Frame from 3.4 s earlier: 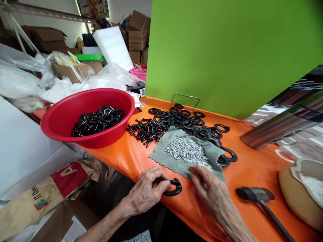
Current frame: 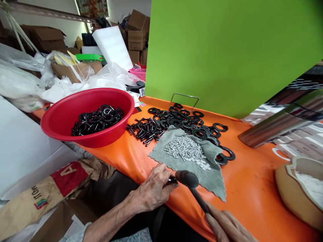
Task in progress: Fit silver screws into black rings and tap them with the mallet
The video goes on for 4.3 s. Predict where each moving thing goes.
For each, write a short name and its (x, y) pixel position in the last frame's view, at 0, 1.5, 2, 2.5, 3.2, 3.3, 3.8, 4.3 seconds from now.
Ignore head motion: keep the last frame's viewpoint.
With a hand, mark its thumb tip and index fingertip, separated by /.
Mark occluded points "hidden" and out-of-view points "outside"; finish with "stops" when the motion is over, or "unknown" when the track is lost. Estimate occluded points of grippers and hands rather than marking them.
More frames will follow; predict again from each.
black ring: (172, 180) (168, 182) (133, 128) hidden hidden hidden hidden hidden
black pin: hidden hidden hidden hidden hidden hidden (160, 168) (164, 174)
left hand: (175, 183)/(177, 186) (173, 184)/(174, 185) (138, 131)/(140, 126) (112, 114)/(110, 114) (146, 145)/(147, 145) (146, 146)/(147, 148) (156, 168)/(152, 169) (160, 170)/(153, 176)

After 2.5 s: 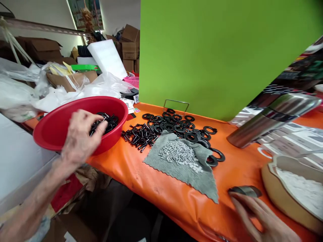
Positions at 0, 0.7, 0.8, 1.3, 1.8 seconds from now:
black pin: hidden hidden hidden (153, 173) (157, 180)
left hand: (105, 123)/(104, 123) (141, 151)/(142, 152) (140, 153)/(142, 154) (149, 174)/(146, 175) (152, 176)/(147, 182)

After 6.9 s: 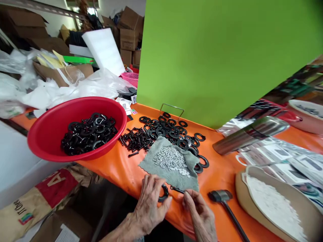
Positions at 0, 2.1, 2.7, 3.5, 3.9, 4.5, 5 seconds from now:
black mallet: (224, 203) hidden hidden hidden (215, 195) stops
left hand: (169, 200)/(169, 184) (161, 190)/(165, 195) (160, 189)/(164, 197) (160, 191)/(163, 195) (160, 192)/(164, 195) (161, 186)/(160, 191) (161, 184)/(161, 189)

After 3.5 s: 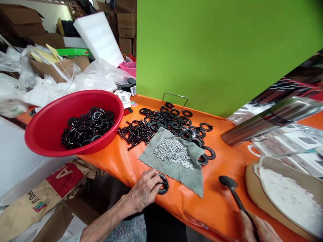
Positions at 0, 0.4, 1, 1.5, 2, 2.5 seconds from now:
black ring: (163, 184) (163, 183) (161, 181) (162, 181) (161, 177) (156, 179)
left hand: (160, 184)/(164, 187) (160, 184)/(164, 187) (160, 178)/(159, 184) (160, 176)/(160, 182) (159, 177)/(160, 179) (158, 177)/(156, 179)

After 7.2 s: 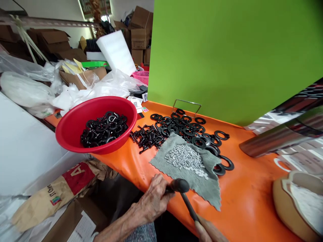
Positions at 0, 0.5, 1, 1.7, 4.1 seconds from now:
black pin: (144, 150) (144, 150) (145, 152) (168, 178) hidden
left hand: (171, 194)/(173, 195) (112, 122)/(109, 117) (144, 154)/(144, 156) (166, 182)/(163, 188) (173, 198)/(179, 195)

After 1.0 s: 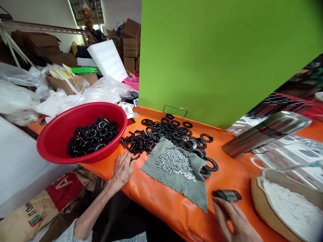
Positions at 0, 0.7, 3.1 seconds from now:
black pin: (135, 158) (156, 184) hidden
left hand: (134, 160)/(134, 162) (154, 188)/(152, 194) (162, 204)/(167, 200)

